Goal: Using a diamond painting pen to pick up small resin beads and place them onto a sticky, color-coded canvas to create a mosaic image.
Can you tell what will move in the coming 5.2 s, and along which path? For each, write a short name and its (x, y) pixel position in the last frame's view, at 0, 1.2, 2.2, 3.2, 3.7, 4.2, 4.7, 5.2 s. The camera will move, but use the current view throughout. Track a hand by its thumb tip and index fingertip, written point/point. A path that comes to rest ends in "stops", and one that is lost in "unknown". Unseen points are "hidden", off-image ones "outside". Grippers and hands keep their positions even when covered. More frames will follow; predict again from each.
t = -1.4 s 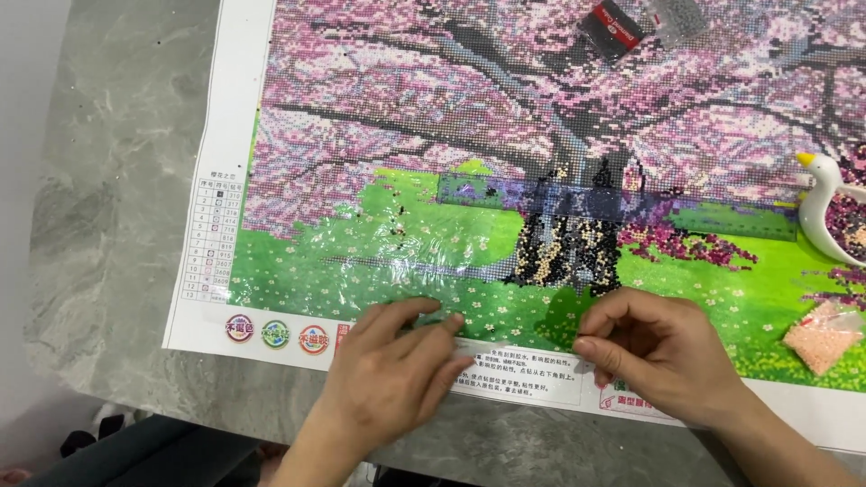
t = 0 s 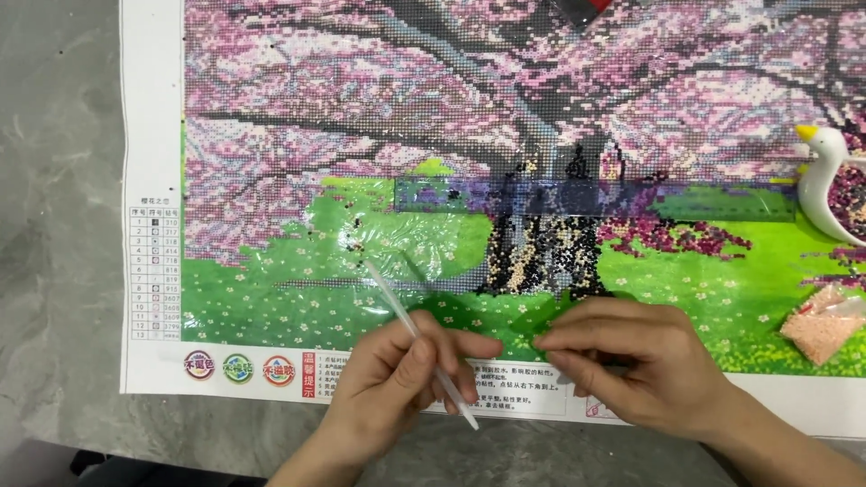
translucent white diamond painting pen: (421, 344) (475, 374) (414, 382) (411, 375) (415, 375) (408, 373) (416, 389) (424, 445)
left hand: (432, 345)/(450, 369) (518, 390)/(524, 390) (468, 371)/(465, 355) (464, 371)/(463, 356) (467, 375)/(465, 360) (457, 372)/(459, 360) (468, 397)/(467, 377) (486, 456)/(492, 433)
right hand: (552, 357)/(535, 342) (557, 369)/(543, 351) (521, 392)/(513, 365) (513, 394)/(504, 361) (495, 405)/(491, 347) (504, 399)/(483, 358) (524, 396)/(502, 375) (520, 413)/(517, 385)

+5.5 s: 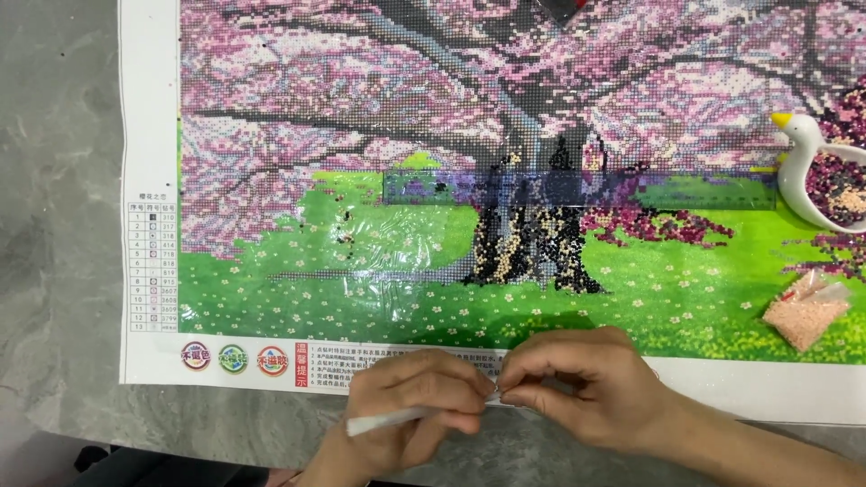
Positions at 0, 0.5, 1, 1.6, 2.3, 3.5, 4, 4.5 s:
translucent white diamond painting pen: (424, 410) (367, 328) (378, 318) (352, 306) (363, 323) (380, 360) (412, 390) (413, 390)
left hand: (479, 423)/(475, 402) (421, 315)/(422, 301) (424, 299)/(424, 289) (397, 295)/(406, 291) (407, 315)/(418, 311) (434, 370)/(441, 360) (468, 413)/(472, 392) (469, 414)/(472, 392)
right hand: (502, 402)/(499, 387) (506, 385)/(492, 366) (508, 380)/(490, 367) (510, 378)/(490, 370) (506, 392)/(492, 373) (510, 393)/(492, 369) (518, 392)/(497, 356) (518, 392)/(497, 355)

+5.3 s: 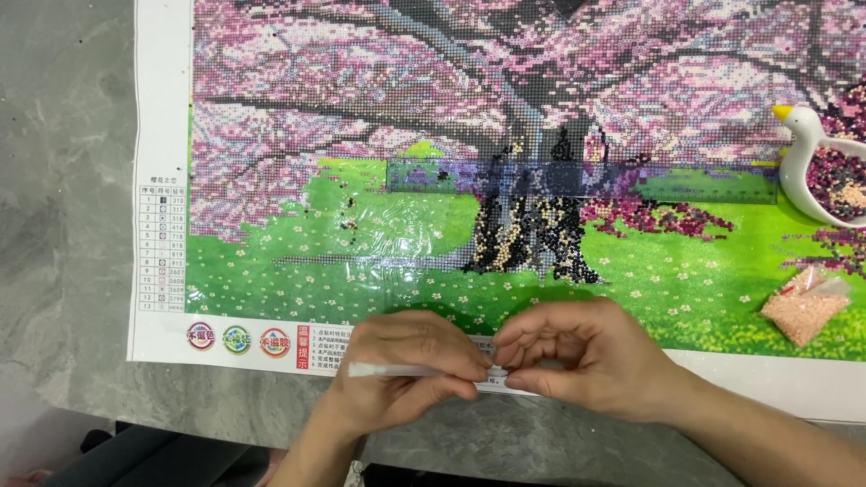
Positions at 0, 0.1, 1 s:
translucent white diamond painting pen: (424, 371) (428, 374) (388, 443)
left hand: (480, 396)/(483, 374) (483, 398)/(485, 375) (431, 428)/(428, 413)

